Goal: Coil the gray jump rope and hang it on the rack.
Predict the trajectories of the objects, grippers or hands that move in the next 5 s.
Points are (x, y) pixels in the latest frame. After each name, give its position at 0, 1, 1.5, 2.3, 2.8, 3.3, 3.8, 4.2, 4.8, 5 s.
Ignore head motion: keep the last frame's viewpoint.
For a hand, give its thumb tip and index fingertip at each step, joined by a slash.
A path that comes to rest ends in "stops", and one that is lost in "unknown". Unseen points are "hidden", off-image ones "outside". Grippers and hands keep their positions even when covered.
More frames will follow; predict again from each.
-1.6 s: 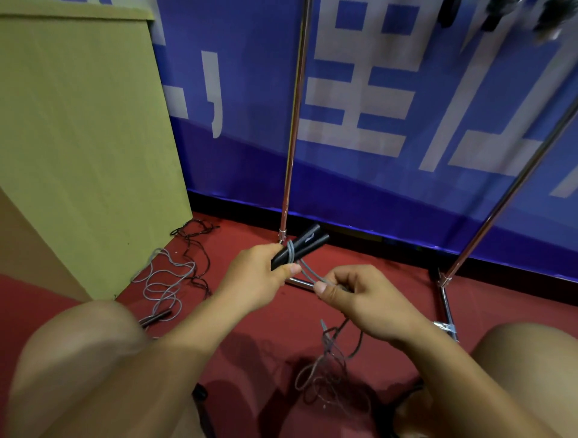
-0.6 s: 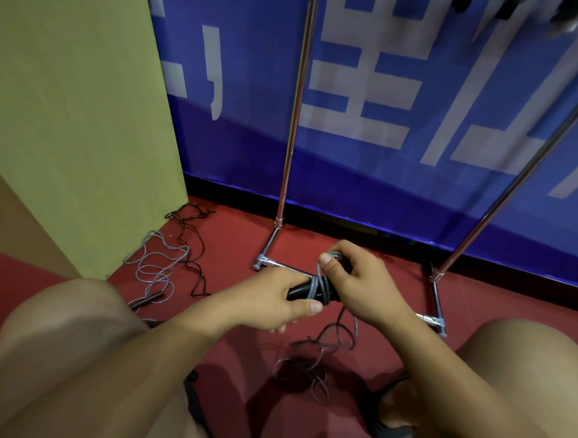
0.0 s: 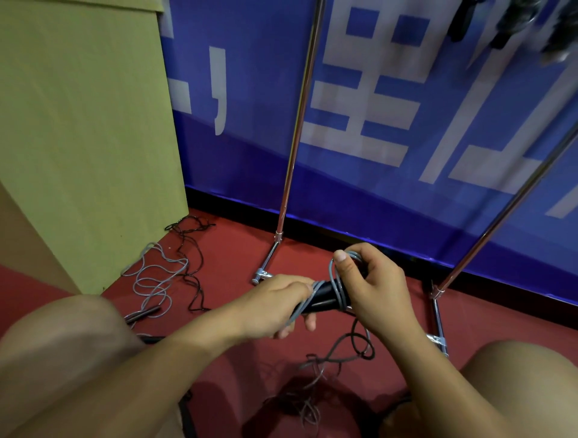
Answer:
gray jump rope with black handles: (325, 295) (332, 323) (339, 296) (294, 233) (277, 231) (289, 239) (291, 257) (314, 303) (333, 329) (332, 324)
left hand: (309, 285)/(320, 311) (324, 330)/(329, 343) (330, 305)/(343, 310) (287, 238)/(290, 256) (272, 235)/(275, 254) (285, 247)/(283, 250) (287, 260)/(281, 258) (310, 308)/(306, 296) (323, 330)/(321, 319) (323, 330)/(325, 316)
right hand: (337, 252)/(341, 267) (322, 283)/(330, 293) (327, 272)/(335, 276) (324, 280)/(325, 291) (322, 282)/(330, 300) (332, 271)/(335, 296) (328, 269)/(338, 305) (345, 271)/(335, 287) (343, 272)/(350, 287) (338, 270)/(352, 283)

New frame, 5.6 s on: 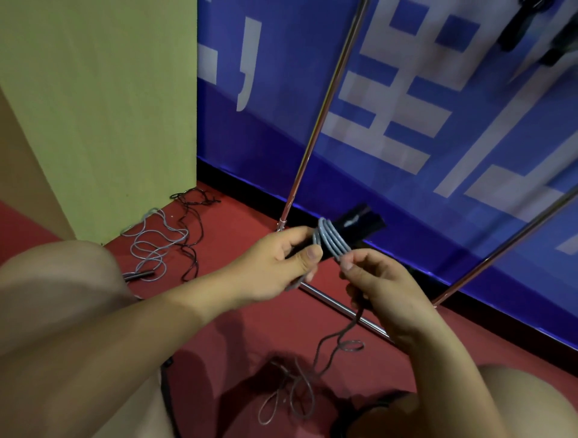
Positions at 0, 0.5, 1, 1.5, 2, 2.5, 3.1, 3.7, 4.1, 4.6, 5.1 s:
gray jump rope with black handles: (331, 238) (299, 211) (295, 211) (304, 232) (319, 264) (327, 293) (331, 310) (343, 304) (332, 252) (305, 220) (301, 223)
left hand: (324, 243)/(334, 244) (293, 214)/(290, 246) (289, 214)/(284, 231) (300, 242)/(286, 239) (311, 274)/(301, 267) (317, 303)/(312, 285) (316, 317)/(325, 301) (323, 311)/(336, 299) (312, 272)/(317, 265) (293, 238)/(293, 239) (288, 239)/(288, 235)
right hand: (340, 266)/(340, 267) (333, 268)/(328, 272) (332, 271)/(335, 282) (327, 278)/(332, 293) (341, 264)/(337, 265) (337, 259)/(342, 261) (342, 257)/(365, 269) (346, 256)/(358, 272) (334, 266)/(337, 288) (320, 271)/(324, 287) (311, 282)/(317, 299)

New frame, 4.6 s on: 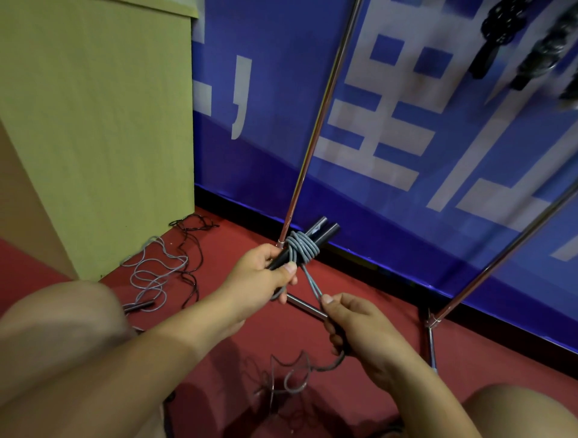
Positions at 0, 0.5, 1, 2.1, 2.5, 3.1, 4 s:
gray jump rope with black handles: (302, 247) (298, 250) (304, 263) (319, 333) (334, 337) (313, 251) (306, 253)
left hand: (291, 265)/(291, 266) (286, 265)/(286, 262) (292, 276)/(286, 271) (306, 335)/(310, 322) (313, 342)/(321, 329) (301, 271)/(299, 269) (296, 268)/(287, 264)
right hand: (319, 296)/(324, 312) (311, 307)/(317, 325) (320, 290)/(328, 331) (335, 287)/(340, 298) (333, 289)/(347, 294) (327, 291)/(325, 298) (321, 296)/(326, 306)

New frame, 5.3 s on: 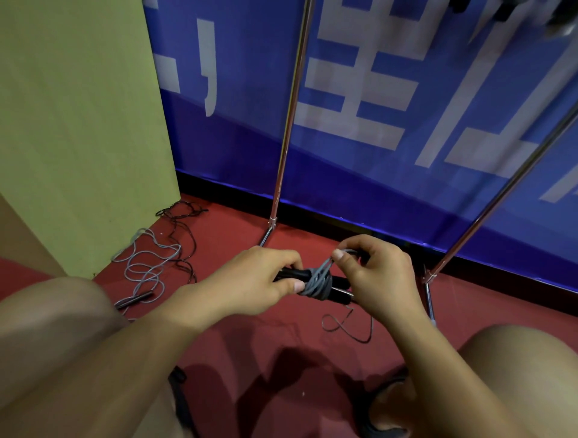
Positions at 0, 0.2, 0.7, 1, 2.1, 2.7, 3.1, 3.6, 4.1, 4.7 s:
gray jump rope with black handles: (318, 283) (327, 289) (328, 279) (327, 252) (281, 212) (271, 215) (294, 244) (322, 290) (330, 281) (296, 209)
left hand: (302, 282)/(298, 277) (307, 285)/(305, 286) (311, 270)/(307, 273) (304, 247)/(301, 254) (262, 211)/(268, 220) (254, 216)/(255, 222) (280, 244)/(277, 240) (305, 286)/(310, 278) (307, 274)/(311, 272) (278, 218)/(285, 220)
right hand: (336, 251)/(337, 256) (335, 248)/(340, 252) (341, 248)/(340, 259) (325, 269)/(315, 287) (320, 261)/(313, 267) (314, 278)/(325, 292) (319, 260)/(325, 274) (339, 245)/(343, 256) (352, 238)/(360, 246) (325, 253)/(315, 266)

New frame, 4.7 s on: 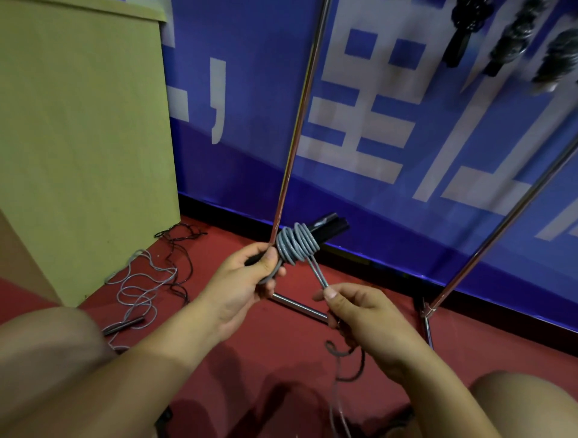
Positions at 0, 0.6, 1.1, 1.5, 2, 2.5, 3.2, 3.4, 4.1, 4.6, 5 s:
gray jump rope with black handles: (297, 243) (286, 250) (278, 254) (285, 267) (317, 320) (319, 344) (343, 296) (332, 268) (307, 266) (289, 267) (293, 278)
left hand: (279, 251)/(286, 254) (265, 252)/(270, 256) (262, 253)/(256, 254) (271, 263)/(265, 260) (299, 313)/(303, 305) (299, 333)/(303, 331) (322, 300)/(321, 307) (308, 276)/(314, 280) (294, 269)/(287, 278) (283, 271)/(267, 272) (282, 277)/(273, 276)
right hand: (325, 289)/(314, 302) (311, 306)/(309, 310) (321, 301)/(323, 307) (336, 282)/(329, 292) (351, 277)/(341, 289) (337, 289)/(335, 304) (320, 302)/(326, 307) (311, 289)/(311, 302) (296, 307)/(298, 321) (301, 314)/(307, 323) (326, 293)/(333, 305)

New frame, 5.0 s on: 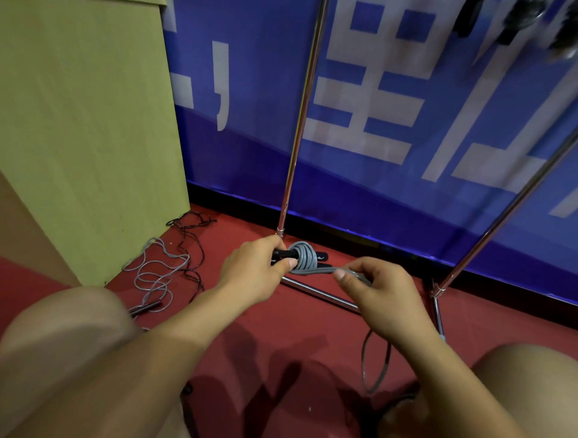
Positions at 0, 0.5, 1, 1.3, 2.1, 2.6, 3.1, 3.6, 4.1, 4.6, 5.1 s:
gray jump rope with black handles: (303, 257) (309, 268) (330, 313) (341, 324) (341, 250) (314, 237) (305, 250) (304, 266) (304, 299) (324, 319) (340, 302)
left hand: (293, 257)/(283, 256) (297, 268)/(288, 268) (314, 301)/(316, 297) (319, 308)/(326, 307) (314, 250)/(314, 255) (294, 238)/(290, 248) (293, 246)/(282, 248) (294, 259)/(282, 260) (300, 281)/(292, 278) (313, 294)/(307, 300) (317, 276)/(315, 281)
right hand: (336, 270)/(342, 282) (349, 264)/(357, 272) (355, 257)/(361, 263) (358, 261)/(363, 266) (324, 283)/(322, 302) (302, 278)/(299, 291) (307, 291)/(317, 305) (312, 299)/(329, 314) (325, 294)/(349, 311) (346, 267)/(357, 286) (334, 279)/(333, 283)

